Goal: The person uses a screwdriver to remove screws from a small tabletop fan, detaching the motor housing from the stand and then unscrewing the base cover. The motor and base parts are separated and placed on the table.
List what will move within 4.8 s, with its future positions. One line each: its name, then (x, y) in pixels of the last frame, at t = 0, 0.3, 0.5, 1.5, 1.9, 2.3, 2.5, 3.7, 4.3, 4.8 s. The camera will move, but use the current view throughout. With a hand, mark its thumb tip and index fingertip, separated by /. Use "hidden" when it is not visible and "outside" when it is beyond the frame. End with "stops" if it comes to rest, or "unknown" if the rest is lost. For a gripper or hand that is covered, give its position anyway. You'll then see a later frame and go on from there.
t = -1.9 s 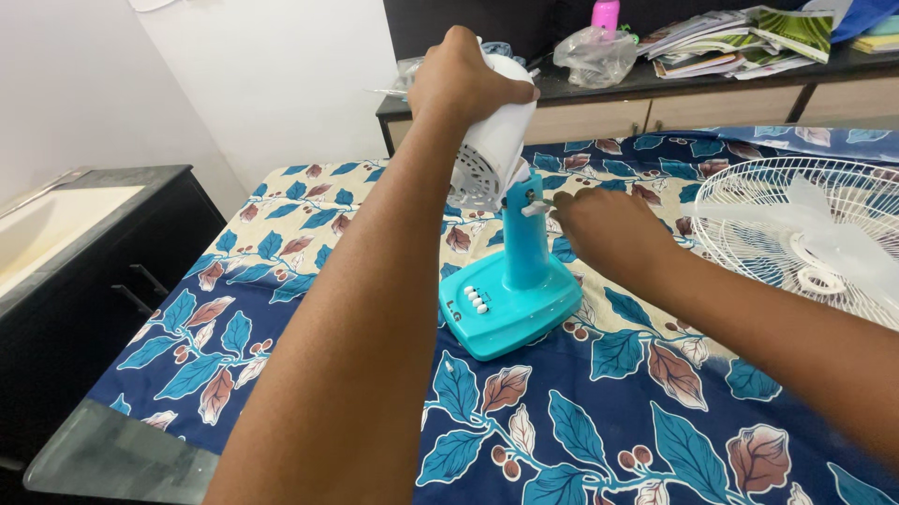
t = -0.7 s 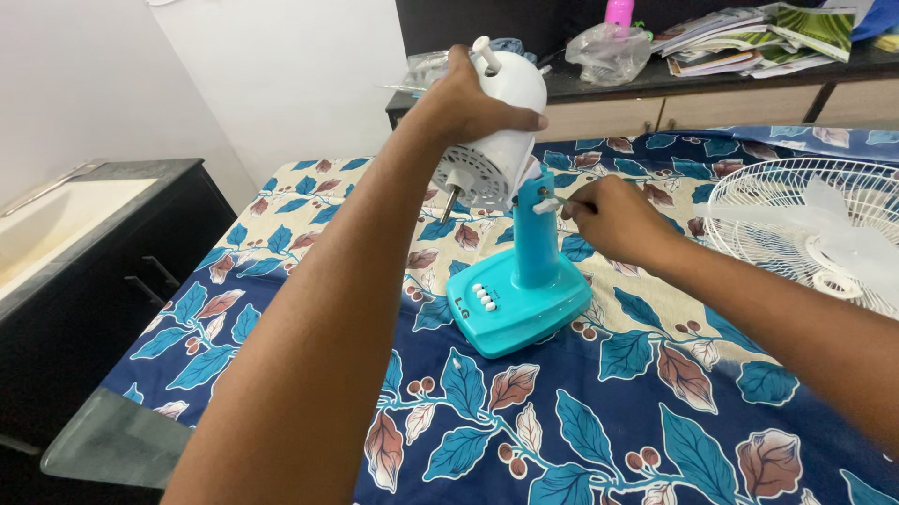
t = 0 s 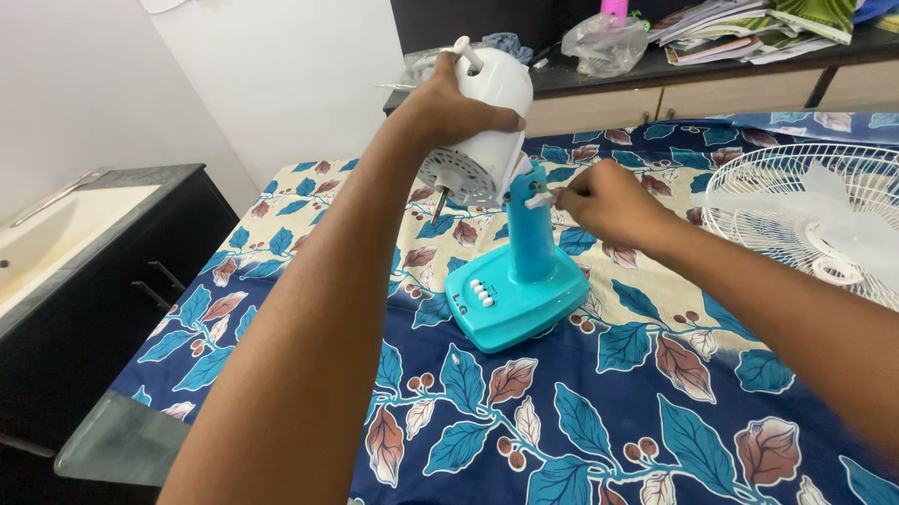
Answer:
white fan motor housing: (482, 126) (480, 126) (476, 129) (477, 130) (478, 129) (477, 129) (478, 128) (472, 117) (468, 117) (483, 102)
green-handled screwdriver: (560, 194) (556, 199) (549, 195) (557, 190) (559, 190) (555, 188) (562, 194) (553, 191) (541, 200) (539, 202)
left hand: (512, 130)/(448, 53) (513, 132)/(449, 53) (510, 132)/(447, 58) (510, 128)/(446, 56) (511, 127)/(448, 62) (509, 126)/(445, 57) (509, 126)/(444, 56) (444, 140)/(400, 111) (504, 174)/(406, 149) (515, 162)/(413, 129)
right hand: (560, 200)/(568, 216) (558, 210)/(553, 224) (581, 214)/(578, 199) (582, 206)/(578, 194) (566, 204)/(559, 214) (586, 211)/(571, 193) (569, 203)/(561, 221) (529, 191)/(545, 188) (509, 205)/(533, 195) (513, 210)/(538, 200)

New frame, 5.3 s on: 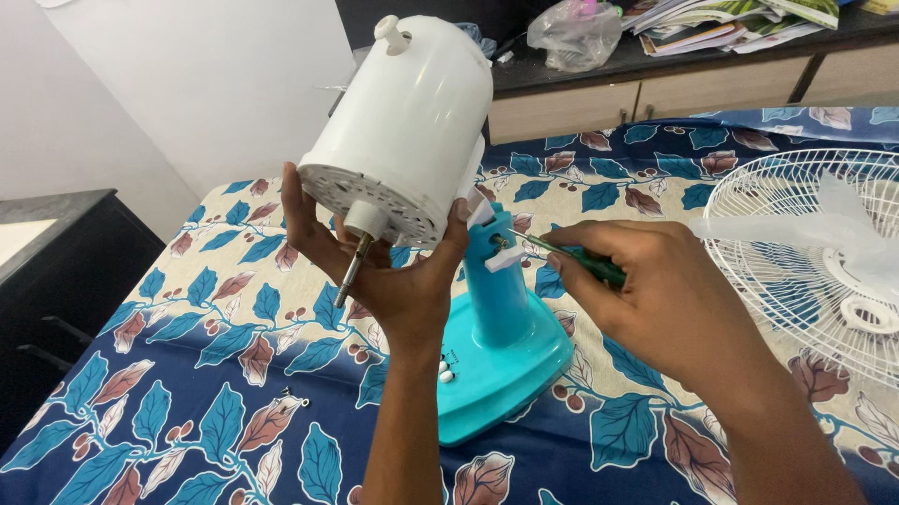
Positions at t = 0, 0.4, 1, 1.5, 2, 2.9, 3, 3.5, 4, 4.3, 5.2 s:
green-handled screwdriver: (579, 260) (569, 260) (556, 262) (542, 247) (544, 253) (551, 246) (553, 247) (555, 248) (549, 251) (552, 244) (564, 251)
right hand: (561, 269)/(554, 246) (550, 268)/(554, 256) (548, 269)/(550, 274) (565, 261)/(545, 242) (550, 265)/(555, 264) (548, 258)/(553, 245) (548, 262)/(554, 246) (549, 259)/(559, 248) (554, 261)/(564, 266) (550, 261)/(557, 238) (552, 268)/(556, 247)

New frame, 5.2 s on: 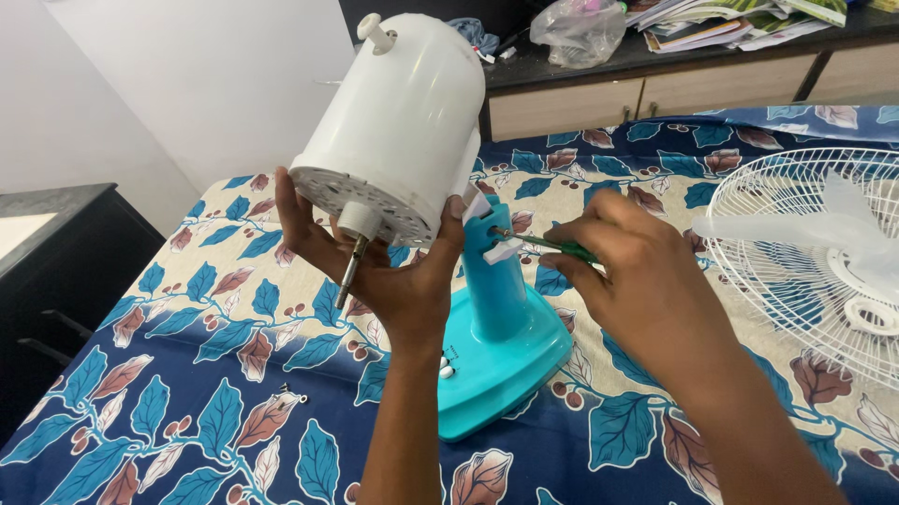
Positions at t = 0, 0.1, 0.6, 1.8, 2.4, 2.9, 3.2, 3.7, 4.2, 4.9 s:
green-handled screwdriver: (562, 247) (558, 250) (552, 235) (546, 236) (551, 237) (560, 248) (548, 236) (608, 264) (557, 267) (542, 291)
left hand: (453, 209)/(290, 192) (454, 209)/(292, 192) (456, 210)/(291, 191) (454, 208)/(288, 193) (454, 208)/(290, 192) (453, 209)/(289, 197) (453, 205)/(290, 194) (457, 208)/(291, 194) (461, 205)/(294, 188) (481, 200)/(299, 186)
right hand: (549, 264)/(554, 244) (545, 259)/(557, 262) (562, 247)/(561, 234) (553, 255)/(548, 229) (553, 252)/(554, 237) (554, 261)/(561, 263) (549, 251)/(553, 238) (573, 232)/(558, 212) (502, 240)/(513, 227) (504, 245)/(511, 231)

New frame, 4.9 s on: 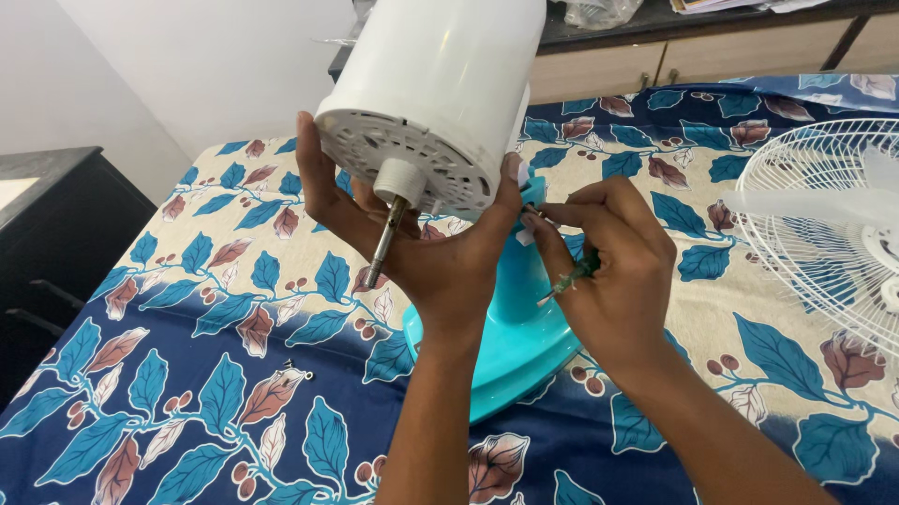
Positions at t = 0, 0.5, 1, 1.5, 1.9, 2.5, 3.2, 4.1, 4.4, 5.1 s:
green-handled screwdriver: (577, 274) (590, 255) (585, 253) (610, 246) (617, 224) (612, 231) (618, 226) (577, 235) (620, 225) (607, 220)
left hand: (518, 170)/(317, 148) (515, 171)/(317, 149) (507, 173)/(311, 151) (504, 175)/(310, 155) (496, 175)/(309, 154) (487, 181)/(320, 162) stops
right hand: (536, 222)/(545, 206) (535, 226)/(540, 209) (537, 218)/(547, 212) (571, 264)/(602, 221) (615, 248)/(617, 256) (587, 239)/(586, 222) (597, 236)/(591, 217) (583, 260)/(574, 234) (611, 234)/(609, 229) (597, 230)/(592, 217)

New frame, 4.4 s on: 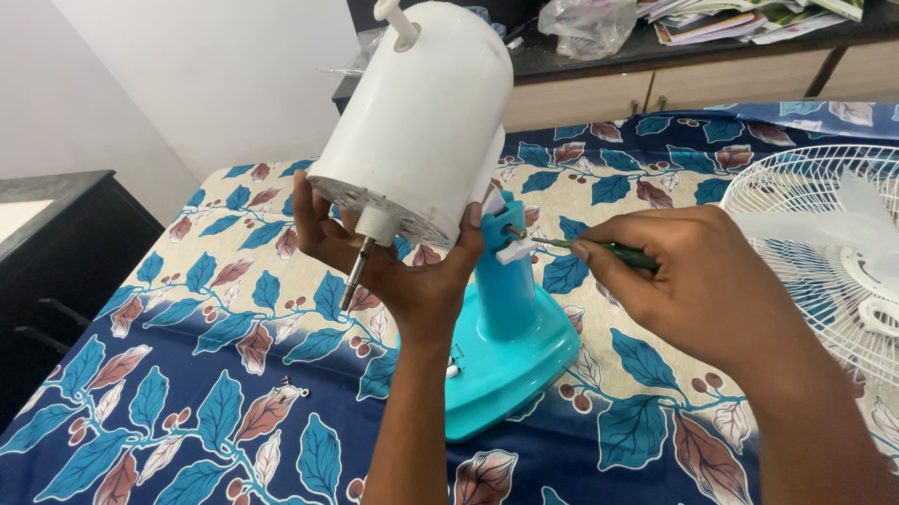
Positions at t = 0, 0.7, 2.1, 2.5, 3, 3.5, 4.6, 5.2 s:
green-handled screwdriver: (593, 248) (580, 244) (569, 249) (557, 236) (571, 245) (558, 239) (568, 244) (577, 245)
right hand: (584, 257)/(584, 252) (570, 254)/(566, 241) (563, 254)/(560, 246) (572, 257)/(563, 235) (563, 251)/(567, 260) (562, 255)/(563, 233) (560, 244)/(559, 241) (558, 262)/(572, 255)

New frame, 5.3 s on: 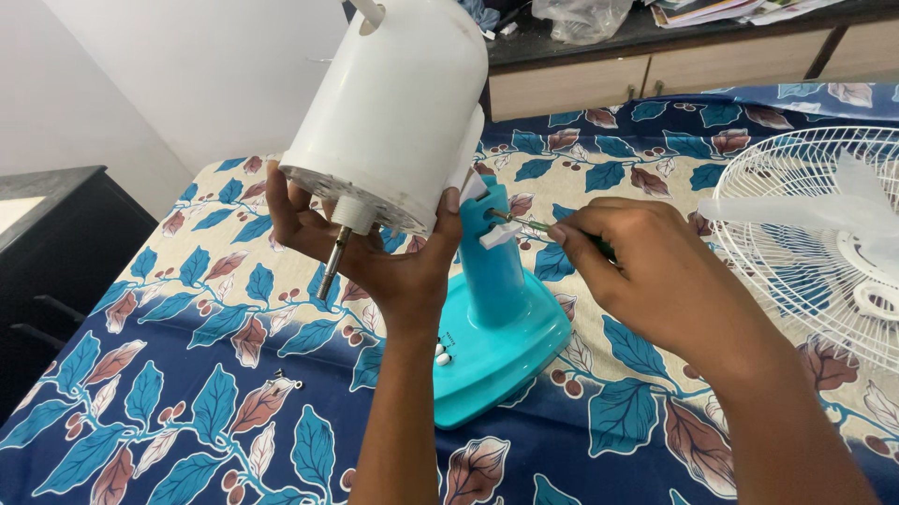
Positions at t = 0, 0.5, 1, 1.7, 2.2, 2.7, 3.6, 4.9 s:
white fan motor housing: (389, 109) (386, 110) (388, 110) (392, 108) (392, 112) (397, 110) (401, 112) (409, 121)
green-handled screwdriver: (565, 233) (549, 222) (559, 231) (581, 242) (538, 234) (524, 252) (519, 279) (519, 240)
left hand: (448, 197)/(282, 188) (446, 195)/(279, 188) (448, 196)/(278, 189) (452, 196)/(286, 184) (458, 194)/(293, 182) (468, 187)/(304, 174) (471, 194)/(296, 177) (471, 214)/(291, 166)
right hand: (564, 240)/(568, 246) (556, 242)/(553, 222) (551, 235)/(561, 248) (563, 259)/(570, 255) (499, 227)/(513, 218) (517, 244)/(519, 228) (520, 239)/(520, 224) (533, 254)/(541, 230)

